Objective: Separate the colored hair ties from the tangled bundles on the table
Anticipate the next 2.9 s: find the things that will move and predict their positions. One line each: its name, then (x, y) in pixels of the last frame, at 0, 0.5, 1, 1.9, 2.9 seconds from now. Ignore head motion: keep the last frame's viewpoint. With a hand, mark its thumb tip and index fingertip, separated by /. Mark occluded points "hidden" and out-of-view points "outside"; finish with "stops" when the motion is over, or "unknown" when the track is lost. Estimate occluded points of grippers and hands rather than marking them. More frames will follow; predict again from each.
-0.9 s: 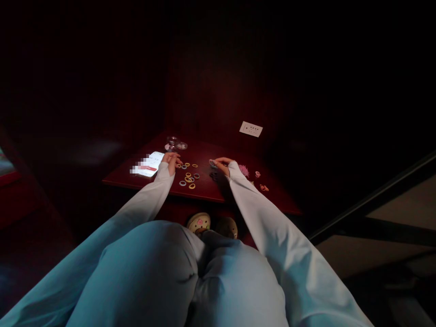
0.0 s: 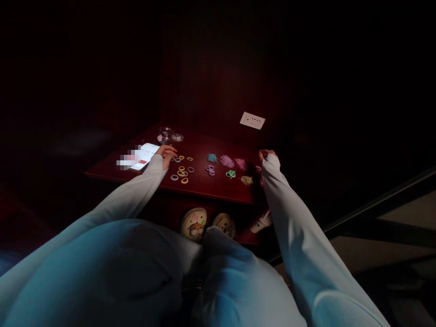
yellow hair tie: (185, 181) (181, 176) (185, 179) (182, 177) (186, 160)
left hand: (173, 154)/(173, 152) (173, 163)/(177, 157) (174, 161)/(179, 156) (177, 160)/(181, 158) (172, 159)/(176, 154)
right hand: (257, 153)/(256, 153) (177, 177)/(180, 176) (188, 178)/(188, 179) (187, 177)/(185, 176) (187, 161)/(187, 161)

